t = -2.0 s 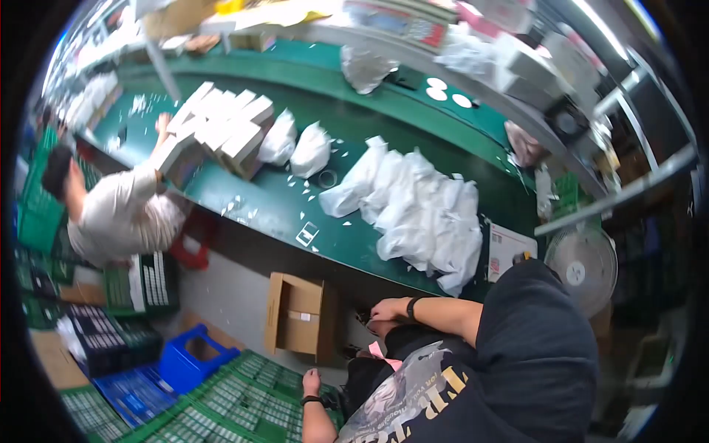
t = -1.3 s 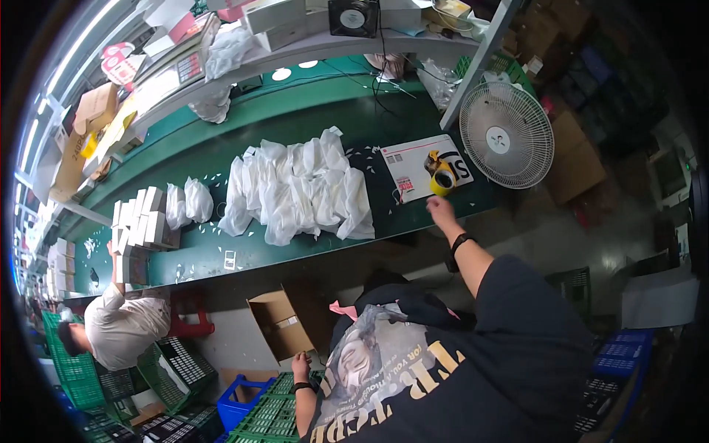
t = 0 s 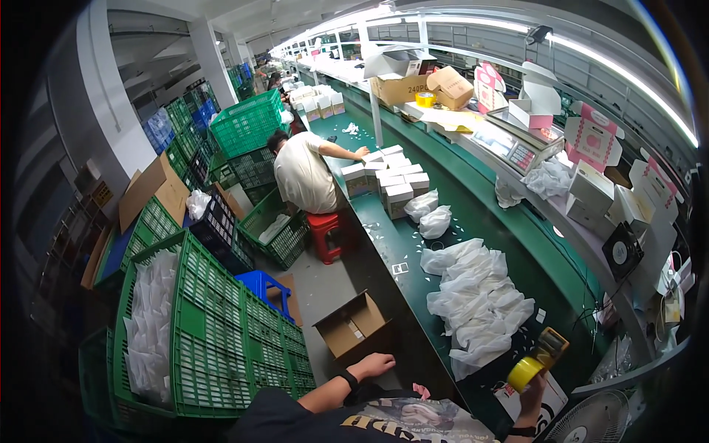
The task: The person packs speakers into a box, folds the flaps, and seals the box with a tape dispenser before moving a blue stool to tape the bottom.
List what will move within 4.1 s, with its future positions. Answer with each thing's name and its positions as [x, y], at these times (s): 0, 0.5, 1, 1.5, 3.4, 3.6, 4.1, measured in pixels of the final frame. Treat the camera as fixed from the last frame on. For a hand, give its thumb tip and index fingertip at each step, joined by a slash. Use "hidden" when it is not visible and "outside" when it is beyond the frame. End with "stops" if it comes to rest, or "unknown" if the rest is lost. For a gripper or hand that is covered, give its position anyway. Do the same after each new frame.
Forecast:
yellow tape dispenser: [536, 361] [432, 332] [378, 302] [375, 278] [392, 292] [408, 324] [391, 326]
left hand: [394, 364]/[392, 363] [361, 348]/[362, 347] [332, 356]/[330, 362] [328, 351]/[325, 358] [322, 311]/[316, 305] [342, 325]/[335, 323] [350, 338]/[340, 332]
right hand: [535, 371]/[534, 361] [437, 344]/[434, 329] [383, 311]/[383, 293] [381, 286]/[378, 271] [391, 297]/[392, 295] [406, 324]/[406, 325] [391, 326]/[390, 327]

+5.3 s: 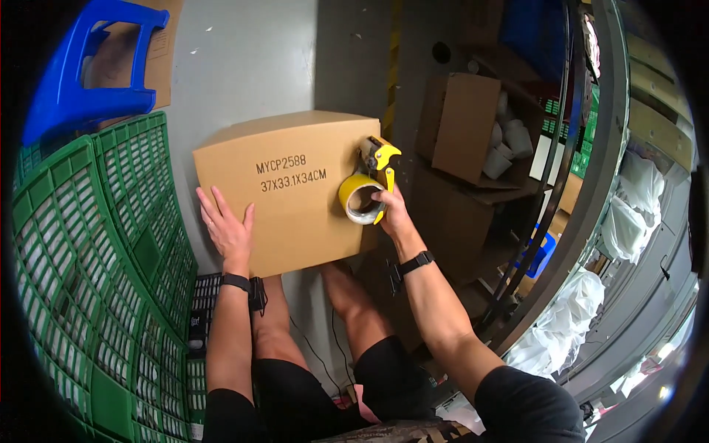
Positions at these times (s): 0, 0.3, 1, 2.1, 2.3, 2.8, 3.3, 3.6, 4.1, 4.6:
yellow tape dispenser: [370, 183] [363, 191] [264, 245] [260, 244] [274, 245] [329, 228] [297, 224] stops
left hand: [248, 206]/[211, 187] [236, 208]/[207, 189] [236, 210]/[214, 196] [217, 245]/[227, 239] [220, 243]/[232, 238] [191, 243]/[203, 239] [195, 226]/[202, 223] [195, 218]/[201, 216] [219, 202]/[223, 201] [226, 203]/[231, 200]
right hand: [374, 197]/[369, 170] [369, 206]/[364, 177] [286, 244]/[281, 211] [284, 247]/[267, 216] [300, 249]/[282, 217] [347, 241]/[333, 205] [325, 242]/[304, 203] stops

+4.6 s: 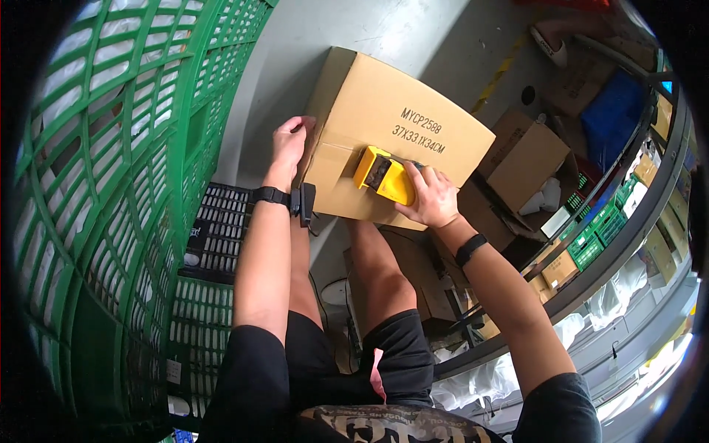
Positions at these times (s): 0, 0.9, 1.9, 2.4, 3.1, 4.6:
yellow tape dispenser: [384, 176] [383, 178] [470, 205] [464, 205] [482, 201] [465, 186]
printed brown cardboard box: [390, 141] [400, 144] [396, 152] [383, 148] [367, 144] [359, 145]
left hand: [306, 120]/[312, 120] [329, 96]/[317, 112] [378, 149]/[367, 110] unknown
right hand: [400, 205]/[406, 162] [403, 208]/[408, 167] [481, 223]/[491, 198] [476, 220]/[484, 196] [495, 215]/[498, 189] [453, 199]/[473, 195]

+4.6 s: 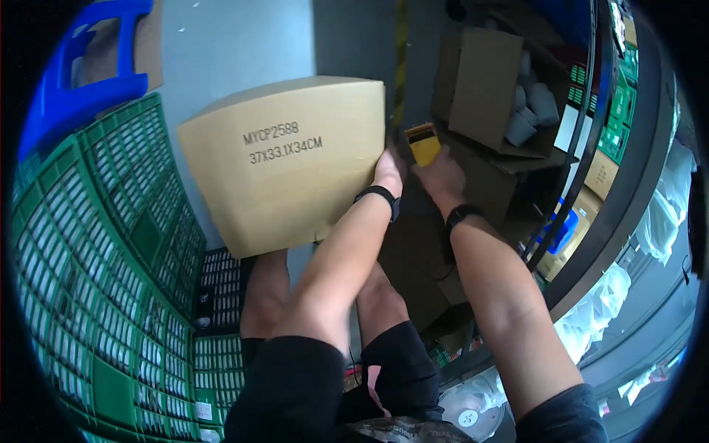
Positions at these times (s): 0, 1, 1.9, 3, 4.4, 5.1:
yellow tape dispenser: [423, 146] [431, 167] [278, 254] [319, 265] [278, 234] [277, 230]
printed brown cardboard box: [288, 166] [290, 151] [280, 117] stops
left hand: [386, 180]/[389, 161] [198, 132]/[185, 122] [209, 244]/[230, 228] [164, 216]/[180, 216] [203, 153]/[206, 165] [207, 149]/[199, 153]
right hand: [415, 168]/[440, 151] [455, 175]/[435, 158] [305, 276]/[289, 230] [339, 285]/[331, 247] [300, 266]/[294, 220] [303, 263]/[300, 217]

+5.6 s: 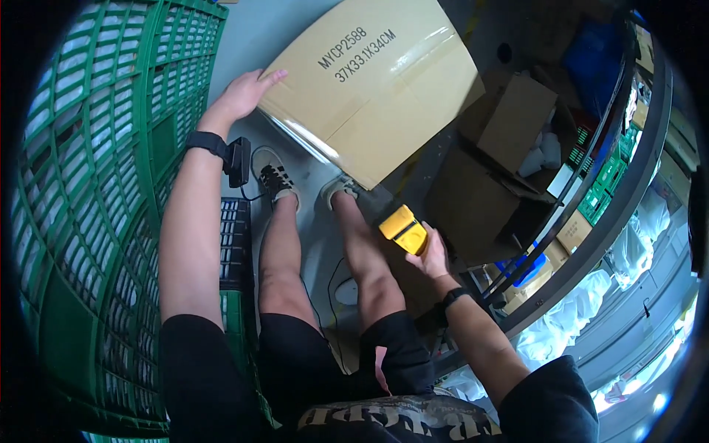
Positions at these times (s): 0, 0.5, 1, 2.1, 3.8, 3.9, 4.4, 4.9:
yellow tape dispenser: [403, 230] [407, 232] [397, 224] [388, 208] [396, 198] [395, 198] [409, 213] [401, 215]
printed brown cardboard box: [374, 86] [366, 124] stops
left hand: [285, 71]/[267, 73] [309, 149]/[309, 148] [357, 181]/[349, 175] [380, 196]/[377, 190] [358, 182]/[353, 178] [356, 182]/[351, 177] [340, 190]/[371, 176] [353, 185]/[361, 179]
right hand: [405, 254]/[421, 222] [411, 256]/[426, 224] [403, 249]/[416, 217] [395, 231]/[406, 200] [398, 222]/[415, 201] [396, 221]/[414, 201] [405, 233]/[427, 215] [398, 235]/[419, 217]

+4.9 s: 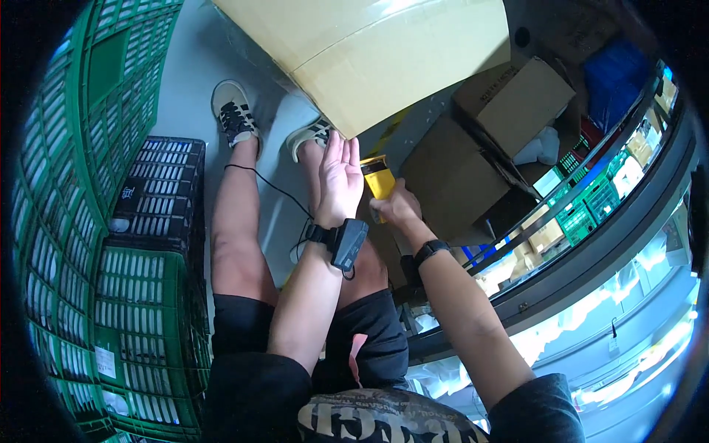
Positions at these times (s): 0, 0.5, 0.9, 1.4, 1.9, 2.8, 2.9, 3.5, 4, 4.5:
yellow tape dispenser: [378, 179] [382, 178] [388, 178] [377, 180] [383, 186] [387, 188] [386, 189] [382, 190] [391, 195] [361, 150]
printed brown cardboard box: [368, 49] [368, 49] [368, 49] [376, 21] [379, 6] outside outside outside outside [431, 22]
left hand: [328, 135]/[339, 129] [335, 125]/[343, 118] [323, 119]/[294, 110] [325, 74]/[288, 83] [318, 34]/[244, 46] [272, 2]/[225, 9] [267, 2]/[228, 14] [249, 1]/[220, 17] outside outside
right hand: [372, 203]/[398, 185] [372, 201]/[396, 184] [379, 199]/[403, 187] [373, 201]/[395, 187] [379, 204]/[399, 189] [381, 205]/[401, 191] [378, 206]/[399, 191] [378, 199]/[392, 191] [396, 201]/[390, 198] [375, 165]/[343, 130]

